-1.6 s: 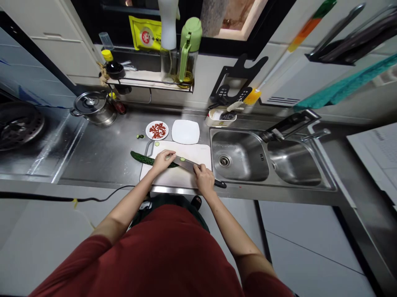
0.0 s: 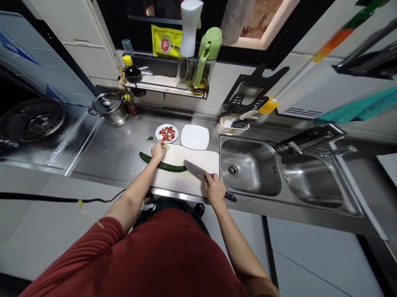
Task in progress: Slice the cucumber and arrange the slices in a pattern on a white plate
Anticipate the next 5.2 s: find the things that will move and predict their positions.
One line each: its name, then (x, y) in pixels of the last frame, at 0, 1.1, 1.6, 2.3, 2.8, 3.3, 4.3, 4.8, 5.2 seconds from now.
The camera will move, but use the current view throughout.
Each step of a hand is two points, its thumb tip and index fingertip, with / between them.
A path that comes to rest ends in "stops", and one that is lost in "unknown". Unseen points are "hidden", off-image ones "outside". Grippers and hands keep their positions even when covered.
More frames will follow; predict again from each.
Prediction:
kitchen knife with black handle: (200, 173) (200, 172) (202, 170) (198, 168) (193, 173) (193, 177) (194, 181) (192, 178) (191, 177)
left hand: (164, 148)/(165, 145) (166, 149)/(166, 147) (164, 150)/(165, 147) (177, 165)/(177, 164) (183, 169)/(184, 167) stops
right hand: (207, 181)/(205, 174) (205, 180)/(204, 173) (207, 177)/(206, 173) (201, 176)/(199, 175) (198, 180)/(196, 178) (197, 184)/(196, 182) (198, 188)/(197, 187) (197, 186)/(195, 184) (196, 184)/(194, 182)

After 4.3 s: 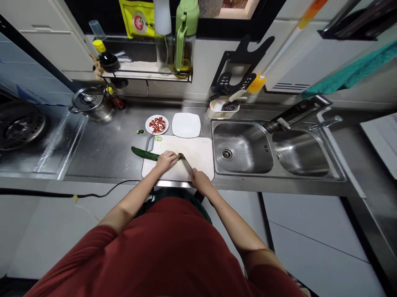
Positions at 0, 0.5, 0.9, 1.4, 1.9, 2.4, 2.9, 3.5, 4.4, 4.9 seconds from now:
kitchen knife with black handle: (189, 168) (187, 166) (186, 165) (186, 166) (184, 162) (186, 165) (184, 163) (185, 165) (182, 160) (185, 164)
right hand: (194, 175)/(192, 174) (192, 173)/(190, 172) (191, 171)/(189, 170) (191, 172)/(189, 171) (189, 168)/(187, 167) (191, 172)/(189, 170) (190, 169)/(187, 168) (191, 172)/(189, 171) (188, 166)/(185, 165) (190, 174)/(189, 172)

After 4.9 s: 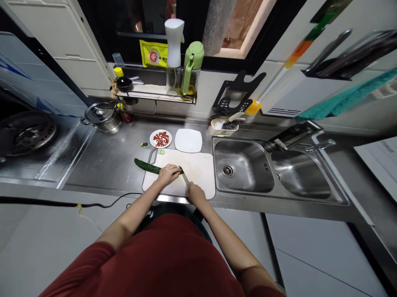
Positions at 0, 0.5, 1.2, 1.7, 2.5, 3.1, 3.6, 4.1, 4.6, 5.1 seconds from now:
kitchen knife with black handle: (186, 179) (184, 176) (187, 180) (188, 183) (190, 185) (186, 178) (188, 172) (196, 169) (194, 170) (193, 171)
left hand: (179, 173)/(181, 171) (179, 172)/(181, 171) (179, 173)/(181, 171) (179, 173)/(181, 171) (179, 172)/(181, 171) (179, 173)/(181, 171) (180, 173)/(180, 171) (171, 157)/(172, 157) (182, 167)/(183, 161) (182, 168)/(183, 166)
right hand: (191, 189)/(190, 188) (189, 183)/(187, 181) (192, 189)/(190, 187) (193, 193)/(192, 191) (194, 194)/(194, 193) (191, 186)/(189, 184) (193, 180)/(192, 178) (201, 174)/(199, 168) stops

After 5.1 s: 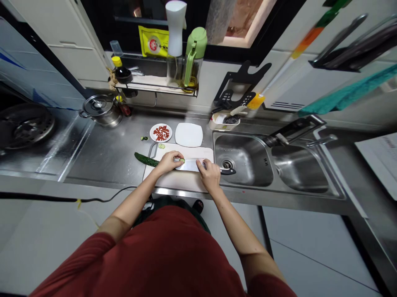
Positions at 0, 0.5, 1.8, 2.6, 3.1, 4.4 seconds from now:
kitchen knife with black handle: (194, 165) (195, 167) (196, 168) (197, 167) (205, 161) (188, 173)
thin cucumber slice: (182, 160) (164, 148) (161, 145) stops
left hand: (183, 162)/(183, 160) (167, 150)/(166, 148) (164, 147)/(165, 145) (164, 147)/(165, 145) (161, 150)/(162, 146) (179, 167)/(181, 165)
right hand: (203, 167)/(197, 161) (206, 171)/(201, 165) (206, 173)/(202, 166) (207, 173)/(203, 166) (208, 168)/(207, 165) (192, 179)/(192, 177)

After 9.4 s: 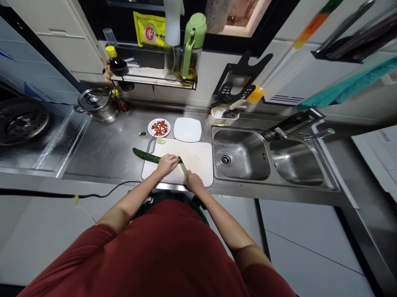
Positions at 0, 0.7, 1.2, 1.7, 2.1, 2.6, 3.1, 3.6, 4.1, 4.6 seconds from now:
kitchen knife with black handle: (185, 170) (182, 163) (183, 165) (184, 168) (182, 163) (181, 162) (184, 167) (180, 161) (182, 165) (184, 169)
right hand: (190, 178)/(188, 175) (187, 171)/(185, 169) (188, 174)/(186, 171) (189, 176)/(187, 174) (187, 172)/(185, 170) (186, 171)/(184, 168) (189, 176)/(186, 173) (185, 169)/(183, 166) (188, 174)/(186, 171) (189, 178)/(187, 175)

